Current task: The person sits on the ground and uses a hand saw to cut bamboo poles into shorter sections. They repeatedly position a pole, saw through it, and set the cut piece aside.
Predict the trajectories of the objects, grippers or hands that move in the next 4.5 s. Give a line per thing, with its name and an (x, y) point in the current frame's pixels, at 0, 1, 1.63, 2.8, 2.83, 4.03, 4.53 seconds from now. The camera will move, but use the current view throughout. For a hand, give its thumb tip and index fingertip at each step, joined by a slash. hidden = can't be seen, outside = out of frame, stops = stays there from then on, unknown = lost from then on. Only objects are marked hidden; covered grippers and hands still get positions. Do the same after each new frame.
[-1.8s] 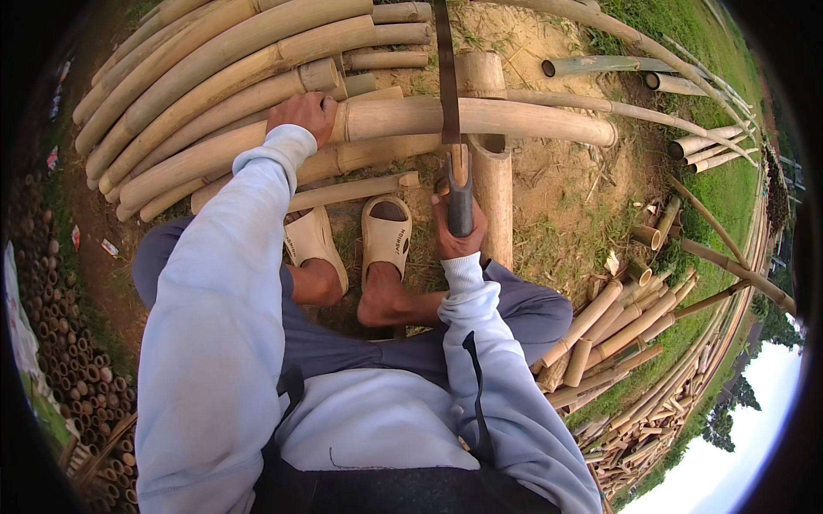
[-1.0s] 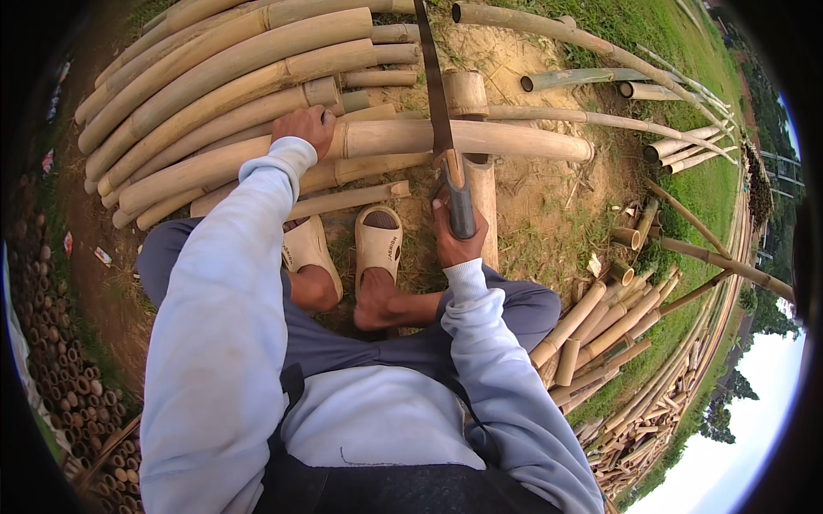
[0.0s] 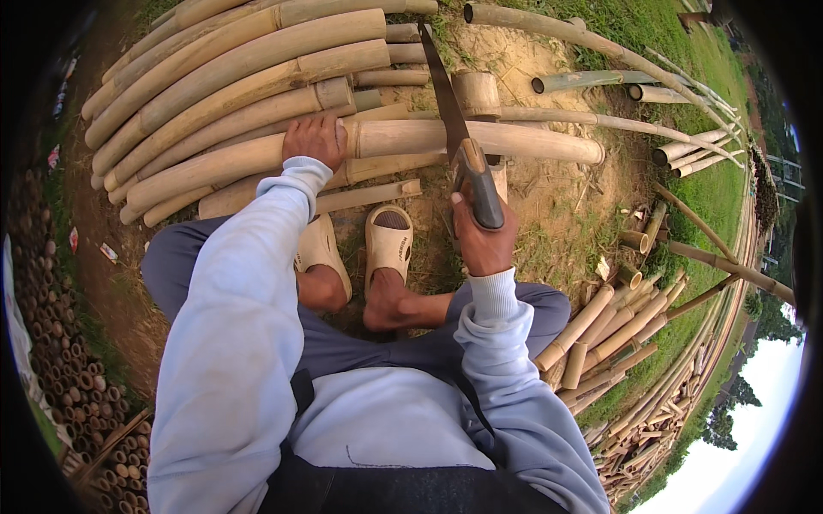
hand saw: (458, 135) (454, 151) (453, 152) (464, 185) (461, 197) (474, 216) (467, 200)
left hand: (337, 120)/(330, 120) (341, 114)/(326, 126) (346, 114)/(331, 124) (339, 112)/(323, 124) (339, 112)/(323, 124) (349, 131)/(331, 133) (323, 170)/(338, 124)
right hand: (452, 203)/(459, 197) (443, 218)/(448, 210) (440, 223)/(445, 219) (467, 284)/(475, 275) (464, 287)/(473, 279) (476, 300)/(487, 290) (471, 294)/(478, 284)

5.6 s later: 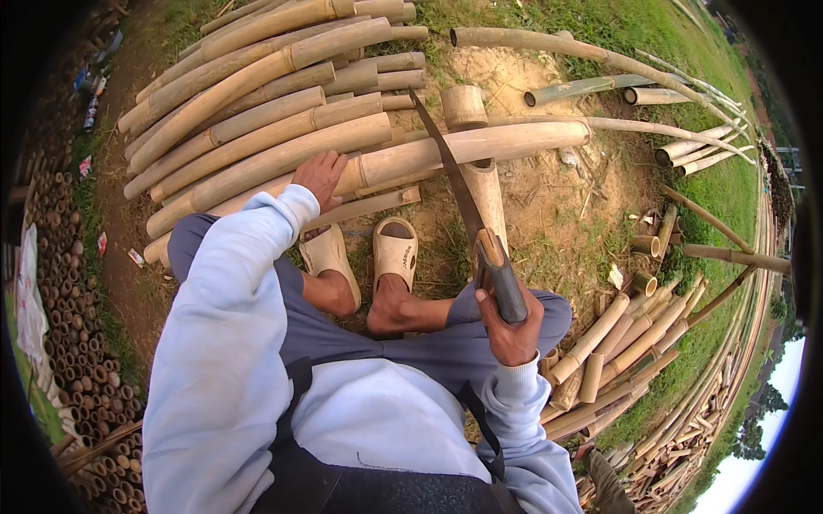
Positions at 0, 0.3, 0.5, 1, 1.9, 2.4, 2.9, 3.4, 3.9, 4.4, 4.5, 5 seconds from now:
hand saw: (468, 212) (470, 214) (471, 216) (467, 216) (483, 235) (650, 242) (594, 252) (562, 227) stops
long pale bamboo pole: (373, 168) (378, 182) (388, 183) (416, 181) (436, 192) (433, 199) (441, 212) (387, 234) stops
pair of thick bamboo sections: (264, 154) (264, 154) (264, 154) (264, 154) (264, 154) (264, 154) (264, 154) (264, 154) (264, 154) (247, 161) (240, 160) (241, 70)
left hand: (338, 199)/(344, 161) (358, 209)/(358, 172) (387, 208)/(379, 161) (424, 196)/(413, 167) (436, 214)/(428, 186) (436, 220)/(427, 190) (435, 220)/(417, 171) (195, 130)/(181, 119) (200, 250)/(205, 254) (212, 195)/(243, 179) (206, 197)/(231, 170) (191, 87)/(228, 75)
right hand: (479, 293)/(488, 284) (494, 291)/(504, 281) (491, 296)/(502, 286) (494, 296)/(507, 288) (504, 327)/(519, 315) (625, 331)/(635, 325) (567, 299)/(577, 292) (557, 184)/(556, 177) (389, 102)/(405, 110) (369, 78)/(375, 91) (368, 84)/(376, 96) (433, 9)/(425, 29)

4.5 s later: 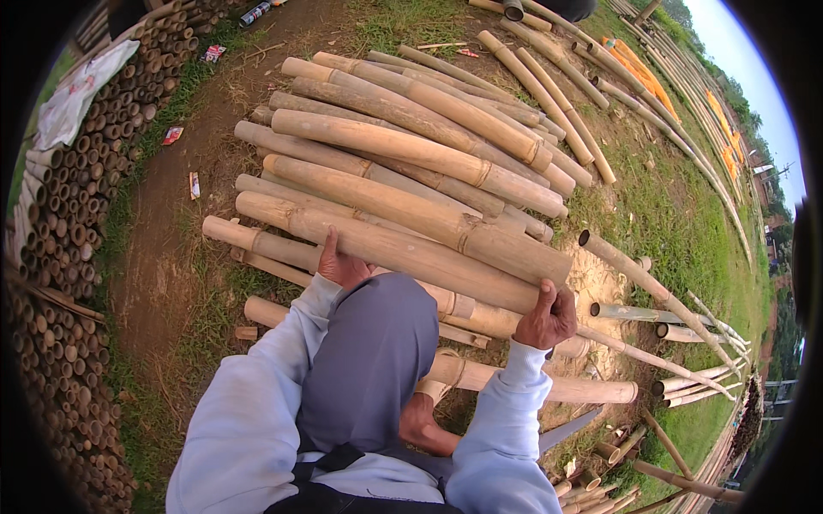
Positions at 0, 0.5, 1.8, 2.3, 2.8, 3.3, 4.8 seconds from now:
pair of thick bamboo sections: (401, 238) (459, 162) (469, 119) stops
tan bamboo section with end node: (306, 256) (306, 256) (306, 256) (306, 256) (315, 299) (434, 174) hidden
thin bamboo stick: (289, 274) (289, 274) (289, 274) (289, 274) (289, 274) (289, 274) (424, 324)
left hand: (329, 225)/(362, 218) (412, 130)/(432, 143) (284, 263)/(277, 275) (310, 254)/(303, 260) (286, 311)/(293, 287) (376, 165)/(399, 136) (346, 308)/(344, 303)
right hand: (548, 279)/(542, 287) (618, 255)/(600, 260) (469, 334)/(498, 317) (483, 333)/(497, 329) (441, 331)/(455, 331) (558, 287)/(569, 286) (470, 337)/(470, 333)

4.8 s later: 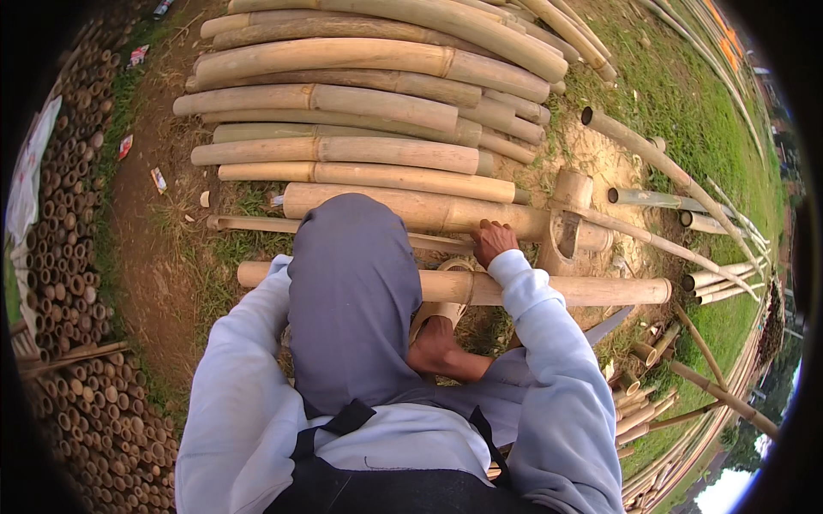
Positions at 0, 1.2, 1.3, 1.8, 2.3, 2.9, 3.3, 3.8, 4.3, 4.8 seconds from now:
hand saw: (604, 328) (604, 328) (604, 328) (604, 328) (604, 328) (604, 328) (604, 328) (604, 328) (603, 366) (656, 402)
long pale bamboo pole: (457, 287) (501, 293) (501, 293) (481, 269) (487, 203) (492, 197) (505, 203) (509, 205) (511, 208) (507, 201)
thin bamboo stick: (418, 242) (286, 274) (290, 274) (312, 244) (398, 151) (379, 141) stops
left hand: (339, 243)/(337, 237) (381, 264)/(381, 251) (379, 269)/(380, 256) (373, 250)/(374, 233) (368, 158)/(395, 116) (444, 195)/(462, 152) (450, 194)/(470, 153) (453, 203)/(474, 157) (471, 211)/(493, 168) (489, 212)/(513, 171)
right hand: (480, 243)/(480, 239) (516, 267)/(512, 244) (515, 277)/(510, 253) (513, 293)/(508, 251) (485, 212)/(481, 169) (605, 337)/(615, 323) (538, 383)/(542, 379) (528, 379)/(531, 380) (557, 387)/(558, 390) (583, 448)/(593, 443)

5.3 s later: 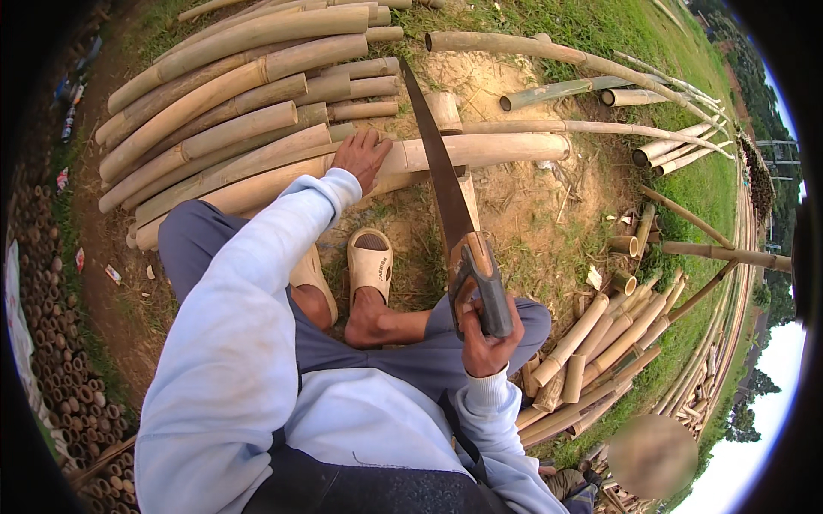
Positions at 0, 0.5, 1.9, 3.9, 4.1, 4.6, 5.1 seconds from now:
hand saw: (454, 212) (441, 209) (388, 229) (423, 148) (423, 156) (423, 154) (424, 162)
right hand: (466, 307)/(477, 294) (458, 303)/(467, 292) (437, 358)/(448, 350) (422, 239)/(427, 232) (421, 244)/(427, 239) (427, 239)/(431, 235) (429, 258)/(433, 251)

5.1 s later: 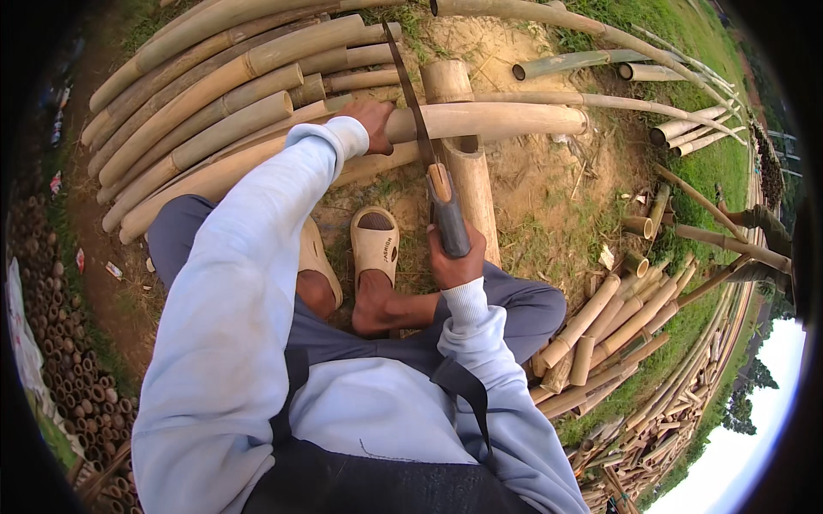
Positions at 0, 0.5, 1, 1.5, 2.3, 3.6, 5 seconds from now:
hand saw: (426, 148) (423, 155) (424, 154) (428, 172) (445, 227) (443, 216) (431, 156)
right hand: (434, 244)/(438, 236) (431, 242)/(436, 238) (435, 244)/(440, 238) (442, 262)/(449, 259) (462, 319)/(466, 305) (461, 308)/(466, 289) (445, 247)/(454, 236)

